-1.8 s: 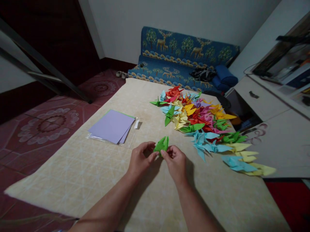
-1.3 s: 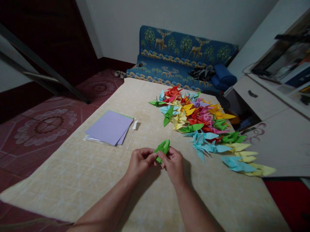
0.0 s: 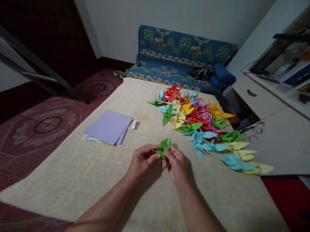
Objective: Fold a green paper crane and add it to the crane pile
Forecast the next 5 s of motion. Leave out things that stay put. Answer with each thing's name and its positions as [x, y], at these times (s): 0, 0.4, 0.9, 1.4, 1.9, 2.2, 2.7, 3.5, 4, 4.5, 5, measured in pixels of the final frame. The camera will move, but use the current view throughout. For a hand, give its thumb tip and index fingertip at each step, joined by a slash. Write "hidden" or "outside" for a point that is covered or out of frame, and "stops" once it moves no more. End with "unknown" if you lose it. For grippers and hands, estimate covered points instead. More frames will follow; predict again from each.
green paper crane: [164, 147] [162, 148] [163, 147] [167, 149] [163, 155] [164, 156] [164, 158] [165, 160] [165, 144] [164, 148] [164, 148]
left hand: [163, 155]/[161, 148] [159, 148]/[158, 150] [155, 150]/[153, 148] [161, 149]/[159, 149] [159, 151]/[159, 153] [161, 152]/[162, 155] [160, 155]/[163, 160] [163, 160]/[161, 163] [160, 149]/[155, 151] [163, 153]/[158, 157] [165, 155]/[159, 153]
right hand: [164, 148]/[162, 149] [167, 147]/[166, 139] [163, 151]/[167, 139] [165, 149]/[169, 148] [164, 151]/[163, 151] [164, 151]/[163, 152] [164, 153]/[162, 155] [163, 154]/[161, 157] [159, 150]/[164, 148] [161, 154]/[161, 158] [165, 150]/[163, 158]

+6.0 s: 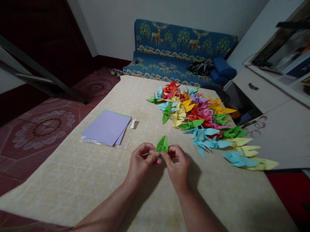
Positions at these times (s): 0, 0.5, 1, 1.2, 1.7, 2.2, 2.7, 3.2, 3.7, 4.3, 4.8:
green paper crane: [163, 145] [165, 144] [168, 147] [166, 148] [164, 149] [161, 153] [161, 154] [162, 156] [161, 155] [161, 158] [159, 159]
left hand: [162, 153]/[154, 151] [161, 156]/[165, 150] [162, 159]/[163, 157] [160, 157]/[160, 155] [161, 156]/[160, 158] [160, 155]/[155, 149] [158, 157]/[160, 159] [158, 172]/[162, 166] [160, 183]/[165, 168] [163, 186]/[164, 171] [161, 186]/[164, 173]
right hand: [164, 151]/[166, 154] [166, 151]/[165, 154] [167, 150]/[166, 152] [165, 152]/[165, 151] [164, 154]/[163, 153] [161, 152]/[163, 151] [164, 155]/[164, 155] [166, 165]/[164, 170] [160, 188]/[161, 164] [154, 185]/[161, 148] [150, 169]/[152, 143]

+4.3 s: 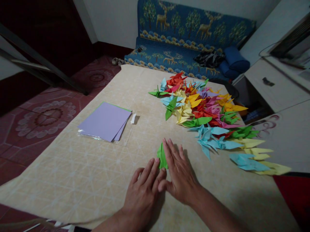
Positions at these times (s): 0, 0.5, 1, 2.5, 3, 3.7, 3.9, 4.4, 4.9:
green paper crane: [162, 157] [161, 158] [163, 158] [167, 149] [166, 151] [164, 146] [164, 146] [161, 153] [157, 154]
left hand: [163, 186]/[165, 170] [161, 185]/[165, 172] [156, 202]/[167, 193] [165, 155]/[161, 151] [165, 153]/[164, 146] [165, 154]/[160, 155] [165, 156]/[160, 156] [160, 149]/[160, 153] [157, 149]/[156, 153]
right hand: [154, 186]/[163, 146] [151, 168]/[153, 140] [161, 133]/[161, 127] [169, 147]/[171, 144] [169, 148]/[170, 145] [167, 148]/[171, 143] [167, 149]/[170, 146] [164, 154]/[161, 157] [166, 158]/[158, 163]

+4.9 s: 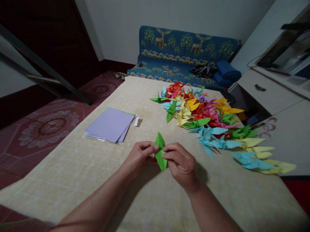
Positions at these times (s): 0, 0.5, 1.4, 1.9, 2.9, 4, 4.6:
left hand: [161, 146]/[159, 152] [165, 153]/[165, 153] [163, 150]/[165, 152] [164, 151]/[164, 152] [162, 148]/[159, 151] [165, 149]/[161, 151] [167, 154]/[163, 152]
right hand: [169, 155]/[162, 159] [167, 151]/[164, 149] [170, 153]/[162, 151] [170, 155]/[160, 153] [171, 149]/[162, 149] [164, 154]/[167, 149] [167, 153]/[164, 155]

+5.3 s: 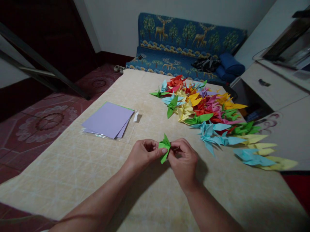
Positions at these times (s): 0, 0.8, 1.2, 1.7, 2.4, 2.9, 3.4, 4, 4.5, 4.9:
green paper crane: [165, 147] [165, 144] [164, 143] [165, 144] [169, 149] [168, 141] [166, 145] [164, 152] [162, 152] [161, 152]
left hand: [170, 151]/[162, 152] [166, 148]/[162, 152] [166, 146]/[160, 151] [165, 147]/[157, 151] [164, 148]/[165, 147] [168, 149]/[168, 148] [167, 149]/[164, 141] [165, 148]/[164, 144] [163, 146]/[163, 144] [163, 145]/[162, 144]
right hand: [169, 148]/[169, 149] [166, 149]/[167, 154] [168, 148]/[165, 152] [165, 146]/[167, 154] [170, 142]/[172, 146] [174, 140]/[174, 144] [168, 144]/[169, 139] [171, 147]/[163, 145] [170, 150]/[158, 147] [169, 150]/[158, 148]

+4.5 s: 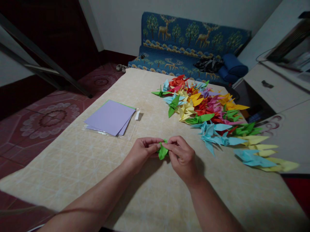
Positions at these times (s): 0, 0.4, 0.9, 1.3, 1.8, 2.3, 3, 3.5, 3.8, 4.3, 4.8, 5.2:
green paper crane: [163, 150] [162, 150] [163, 149] [164, 142] [165, 143] [165, 145] [164, 150] [169, 140] [165, 143] [162, 139] [165, 142] [165, 143]
left hand: [164, 145]/[164, 142] [164, 143]/[163, 142] [165, 145]/[161, 141] [165, 144]/[159, 135] [166, 145]/[162, 141] [166, 147]/[164, 144] [166, 145]/[163, 146] [168, 143]/[167, 150] [167, 142]/[161, 150] [160, 135]/[157, 148] [159, 138]/[155, 150] [159, 138]/[156, 151]
right hand: [170, 148]/[159, 145] [170, 148]/[159, 146] [169, 148]/[159, 148] [167, 146]/[168, 139] [168, 145]/[170, 143] [168, 145]/[170, 146] [166, 146]/[168, 147] [172, 140]/[176, 147] [168, 143]/[172, 149] [175, 140]/[173, 144] [175, 142]/[174, 147] [174, 145]/[174, 149]

